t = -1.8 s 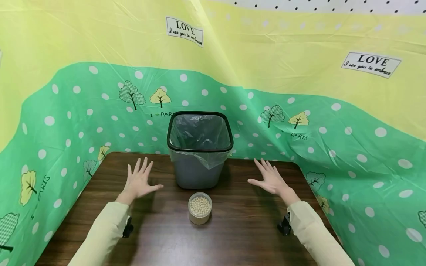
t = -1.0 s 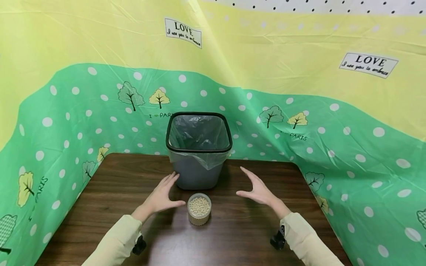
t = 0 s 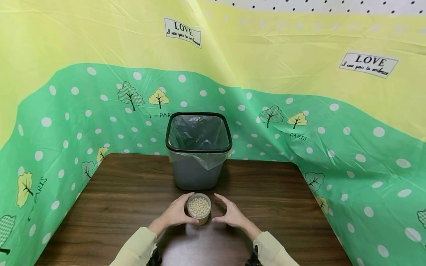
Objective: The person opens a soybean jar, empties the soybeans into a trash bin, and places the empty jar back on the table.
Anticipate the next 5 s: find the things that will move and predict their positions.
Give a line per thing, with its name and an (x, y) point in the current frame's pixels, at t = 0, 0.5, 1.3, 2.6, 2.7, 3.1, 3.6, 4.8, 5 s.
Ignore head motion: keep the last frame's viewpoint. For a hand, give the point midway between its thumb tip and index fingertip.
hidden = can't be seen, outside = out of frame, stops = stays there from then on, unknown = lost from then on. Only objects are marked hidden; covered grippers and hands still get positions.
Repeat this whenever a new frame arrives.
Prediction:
clear plastic jar: (199, 211) (199, 210) (198, 210) (204, 172) (205, 173) (204, 172) (205, 174) (205, 178) (206, 179)
round clear plastic lid: (199, 205) (199, 205) (198, 205) (200, 168) (201, 168) (200, 166) (201, 169) (201, 173) (202, 174)
soybeans: (199, 208) (199, 207) (198, 208) (202, 172) (203, 172) (203, 171) (204, 173) (204, 176) (205, 178)
left hand: (202, 208) (202, 208) (201, 208) (201, 171) (202, 171) (202, 168) (203, 170) (203, 174) (205, 175)
right hand: (219, 208) (211, 211) (206, 212) (210, 173) (211, 172) (211, 171) (211, 172) (212, 177) (212, 178)

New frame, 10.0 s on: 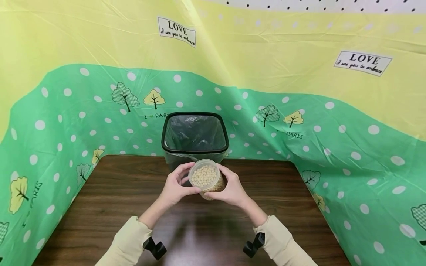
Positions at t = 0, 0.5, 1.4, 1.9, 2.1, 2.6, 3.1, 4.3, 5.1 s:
clear plastic jar: (208, 179) (209, 182) (209, 186) (210, 182) (210, 181) (211, 179) (211, 183) (222, 184) (224, 187)
round clear plastic lid: (204, 174) (206, 177) (206, 182) (207, 177) (206, 176) (207, 175) (205, 175) (167, 186) (158, 202)
soybeans: (206, 178) (208, 181) (208, 185) (209, 180) (209, 179) (209, 178) (209, 182) (221, 180) (223, 184)
left hand: (205, 176) (203, 174) (206, 181) (205, 177) (207, 176) (205, 176) (207, 176) (168, 188) (161, 203)
right hand: (214, 179) (216, 180) (215, 185) (218, 182) (216, 180) (217, 180) (217, 183) (230, 183) (232, 187)

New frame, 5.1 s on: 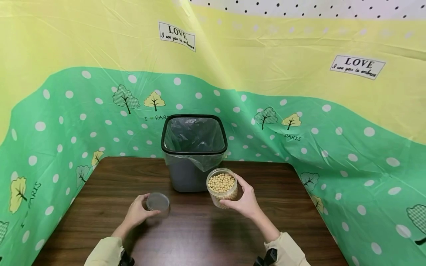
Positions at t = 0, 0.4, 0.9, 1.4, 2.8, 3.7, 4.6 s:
clear plastic jar: (223, 188) (223, 188) (223, 189) (223, 189) (231, 186) (236, 159) (236, 131)
round clear plastic lid: (157, 202) (160, 211) stops
soybeans: (222, 184) (222, 185) (223, 185) (223, 186) (231, 181) (235, 156) (235, 131)
left hand: (160, 204) (162, 211) (160, 215) (159, 216) (171, 144) (175, 142) unknown
right hand: (231, 187) (231, 187) (231, 188) (231, 189) (240, 186) (245, 158) (244, 131)

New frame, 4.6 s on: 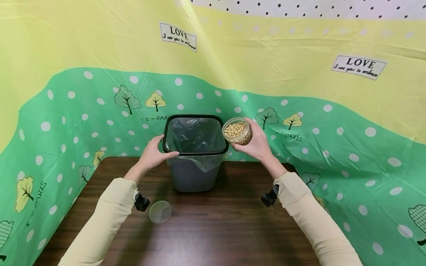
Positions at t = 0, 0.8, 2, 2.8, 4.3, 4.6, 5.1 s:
clear plastic jar: (238, 132) (233, 128) (230, 126) (228, 126) (225, 124) stops
soybeans: (236, 132) (231, 128) (227, 129) (224, 130) stops
right hand: (245, 131) (240, 128) (238, 127) (236, 127) (232, 126) stops

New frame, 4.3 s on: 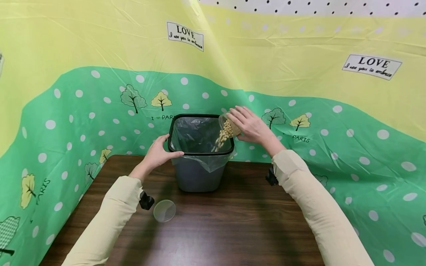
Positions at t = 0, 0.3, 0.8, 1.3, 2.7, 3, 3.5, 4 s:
clear plastic jar: (231, 124) (231, 124) (230, 124) (230, 124) (229, 124) (228, 124) (240, 123) (260, 130)
right hand: (238, 127) (238, 127) (238, 126) (235, 126) (234, 123) (234, 124) (247, 124) (268, 130)

